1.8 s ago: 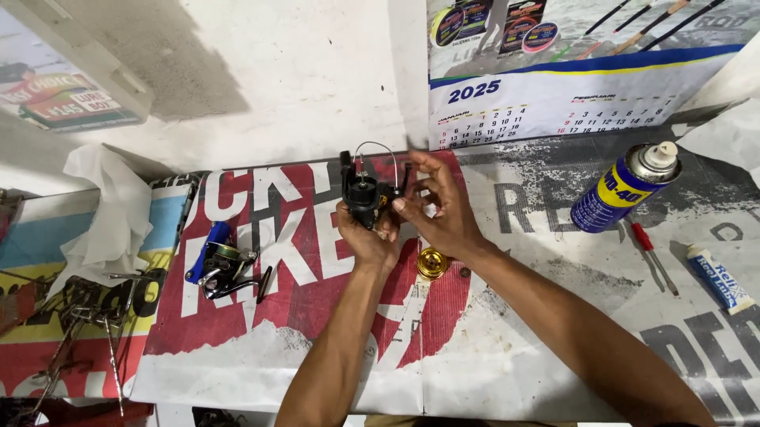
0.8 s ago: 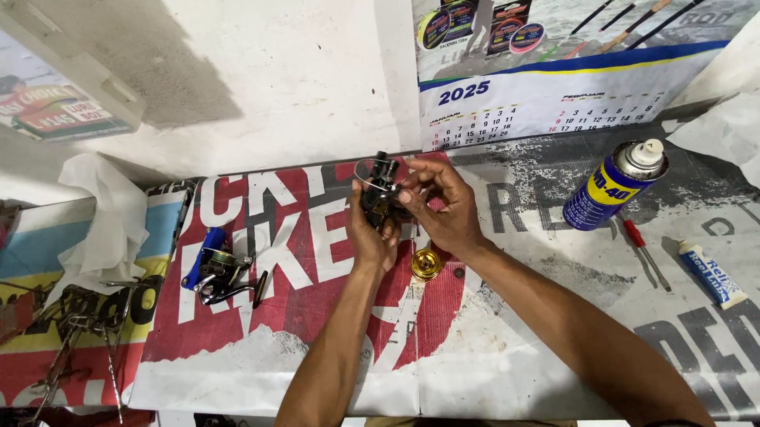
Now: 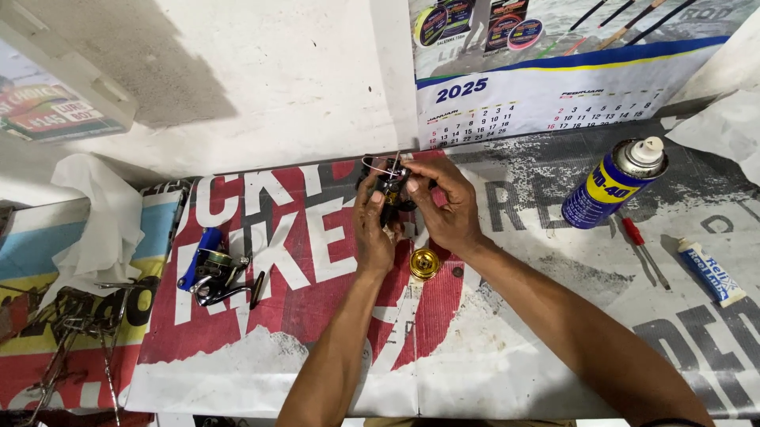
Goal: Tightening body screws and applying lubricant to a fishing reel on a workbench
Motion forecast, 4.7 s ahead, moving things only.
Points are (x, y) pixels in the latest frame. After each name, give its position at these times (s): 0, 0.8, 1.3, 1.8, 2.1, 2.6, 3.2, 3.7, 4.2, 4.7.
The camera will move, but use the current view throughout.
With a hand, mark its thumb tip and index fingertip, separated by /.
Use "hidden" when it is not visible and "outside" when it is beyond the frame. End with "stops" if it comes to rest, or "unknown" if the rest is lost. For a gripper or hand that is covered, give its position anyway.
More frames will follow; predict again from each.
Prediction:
black spinning fishing reel: (387, 192) (369, 194) (373, 191) (369, 193) (366, 195) (373, 197) (378, 204) (379, 212) (384, 212) (379, 202)
left hand: (375, 190)/(378, 162) (384, 201)/(359, 162) (376, 203)/(359, 163) (350, 198)/(369, 178) (331, 194)/(382, 187) (330, 186)/(392, 181) (339, 190)/(400, 201) (335, 180)/(404, 201) (328, 191)/(397, 215) (334, 185)/(379, 181)
right hand: (410, 180)/(405, 160) (395, 189)/(398, 173) (420, 156)/(404, 149) (421, 154)/(424, 152) (415, 171)/(409, 158) (398, 187)/(400, 166) (407, 190)/(398, 174) (402, 196)/(398, 157) (412, 204)/(389, 191) (396, 205)/(391, 178)

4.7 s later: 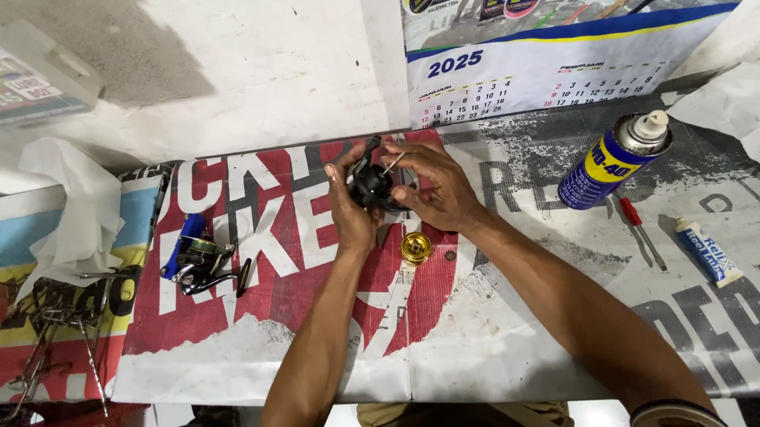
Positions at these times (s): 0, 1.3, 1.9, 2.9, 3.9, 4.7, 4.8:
black spinning fishing reel: (372, 186) (375, 171) (344, 167) (358, 165) stops
small crumpled stained tissue: hidden hidden (369, 200) (397, 156) (373, 169) (390, 161) (398, 150)
left hand: (323, 168)/(371, 164) (345, 158)/(351, 157) (313, 166)/(356, 158) (345, 172)/(350, 154) (371, 187)/(358, 166) (365, 195)/(357, 179) (366, 201)/(348, 183)
right hand: (389, 188)/(383, 161) (398, 172)/(408, 121) (376, 200)/(371, 188) (402, 154)/(401, 143) (378, 185)/(368, 173) (400, 172)/(388, 166) (409, 158)/(397, 148)

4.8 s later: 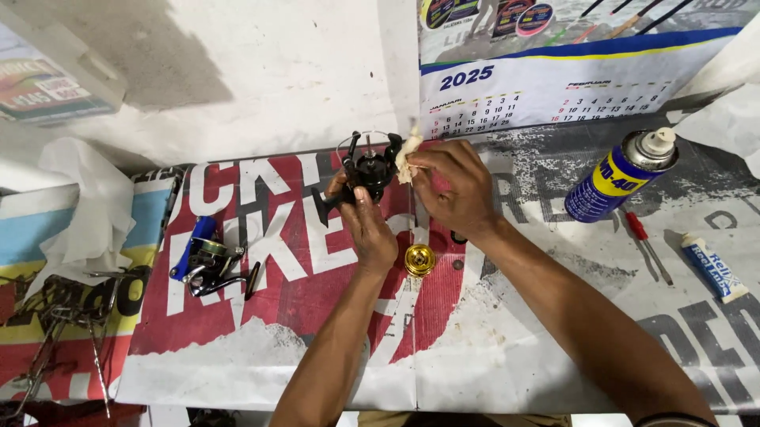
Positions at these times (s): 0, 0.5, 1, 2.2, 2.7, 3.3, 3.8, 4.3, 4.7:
black spinning fishing reel: (369, 172) (369, 176) (363, 185) (347, 206) (364, 209) (352, 193) (369, 196) (365, 196) (361, 194)
small crumpled stained tissue: (407, 158) (396, 177) (417, 167) (371, 210) (377, 194) (401, 185) (409, 200) (413, 202) (421, 177)
left hand: (373, 207)/(357, 190) (373, 207)/(366, 191) (337, 187)/(349, 173) (319, 194)/(333, 190) (334, 193)/(350, 192) (313, 173)/(340, 176) (340, 166)/(363, 180) (334, 171)/(364, 174) (324, 175)/(358, 173)
right hand: (418, 166)/(407, 156) (409, 180)/(397, 172) (427, 172)/(420, 165) (383, 222)/(372, 212) (390, 202)/(379, 190) (417, 182)/(403, 177) (421, 191)/(410, 186) (412, 208)/(404, 195) (417, 179)/(408, 166)

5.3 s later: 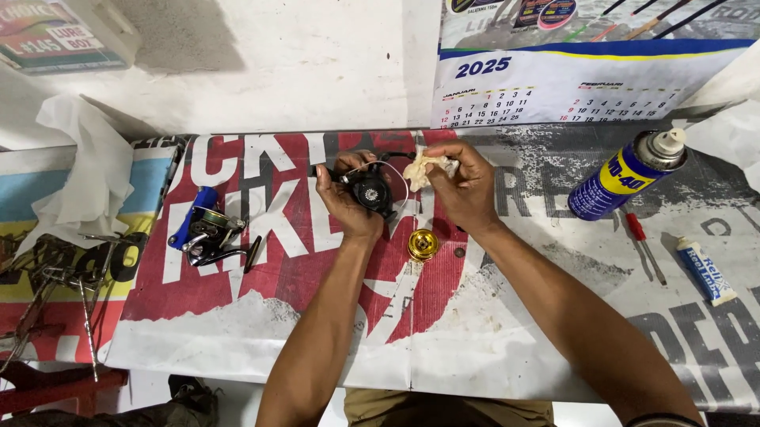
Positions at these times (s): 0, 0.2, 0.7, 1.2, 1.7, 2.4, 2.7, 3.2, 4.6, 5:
black spinning fishing reel: (369, 190) (370, 187) (372, 180) (376, 179) (376, 179) (367, 185) (374, 192) (378, 191) (381, 189) (385, 188)
small crumpled stained tissue: (426, 168) (433, 162) (412, 183) (402, 178) (402, 195) (452, 145) (412, 171) hidden hidden hidden
left hand: (313, 167)/(356, 169) (320, 169)/(352, 170) (348, 162)/(364, 170) (356, 164)/(365, 171) (344, 159)/(358, 164) (340, 159)/(353, 145) (346, 164)/(371, 143) (340, 167)/(367, 147) (345, 163)/(360, 138) (360, 155)/(387, 145)
right hand: (430, 165)/(428, 155) (440, 158)/(441, 148) (412, 185)/(412, 182) (397, 192)/(393, 189) (397, 204)/(384, 199) (451, 143)/(457, 137) (405, 170)/(396, 155) (404, 177)/(399, 159) (401, 200)/(386, 162) (409, 178)/(384, 155)

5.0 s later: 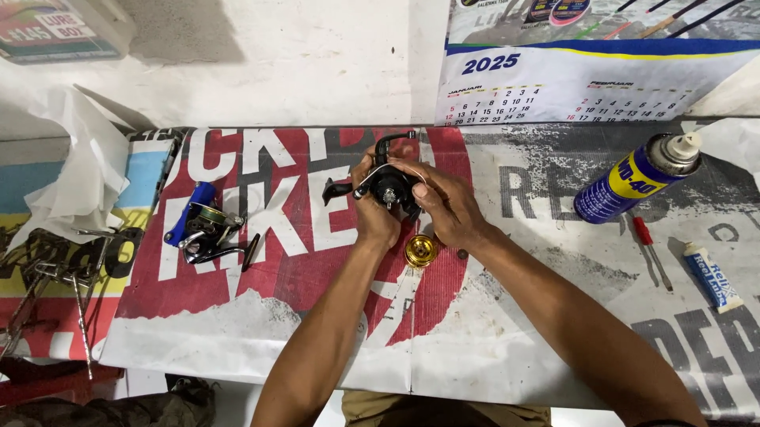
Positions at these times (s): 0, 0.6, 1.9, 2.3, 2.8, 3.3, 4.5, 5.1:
black spinning fishing reel: (388, 187) (380, 181) (389, 182) (387, 180) (386, 179) (380, 179) (389, 189) (373, 184)
left hand: (363, 152)/(391, 142) (360, 157)/(378, 160) (345, 176)/(395, 157) (351, 162)/(390, 154) (342, 165)/(389, 158) (338, 169)/(380, 155) (336, 174)/(393, 151) (324, 165)/(370, 150)
right hand: (415, 178)/(389, 153) (392, 199)/(390, 180) (408, 195)/(406, 164) (399, 190)/(396, 178) (398, 191)/(401, 184) (398, 201)/(392, 195) (401, 200)/(391, 151) (438, 164)/(419, 148)

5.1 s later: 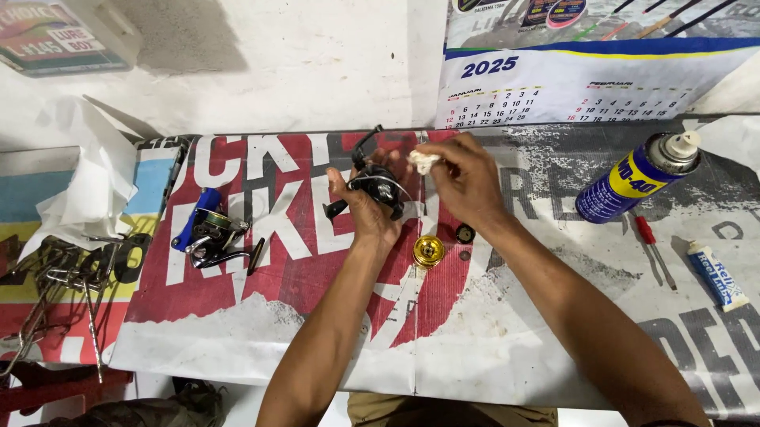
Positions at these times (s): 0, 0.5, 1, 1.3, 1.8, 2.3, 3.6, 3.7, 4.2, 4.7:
black spinning fishing reel: (375, 187) (373, 179) (374, 177) (375, 177) (363, 169) (375, 182) (390, 186) (397, 187) (399, 187) (403, 189)
small crumpled stained tissue: (424, 160) (401, 177) (412, 172) (411, 174) (419, 168) hidden hidden hidden hidden hidden
left hand: (327, 169)/(372, 154) (339, 178)/(365, 169) (376, 170)/(373, 166) (379, 167)/(373, 171) (331, 164)/(360, 163) (335, 165)/(386, 169) (354, 156)/(376, 145) (353, 170)/(363, 157) (368, 177)/(379, 150) (399, 173)/(416, 168)
right hand: (439, 166)/(421, 151) (417, 180)/(399, 175) (404, 175)/(413, 153) (412, 179)/(411, 170) (422, 174)/(432, 166) (402, 177)/(403, 168) (424, 169)/(414, 153) (425, 169)/(416, 155) stops

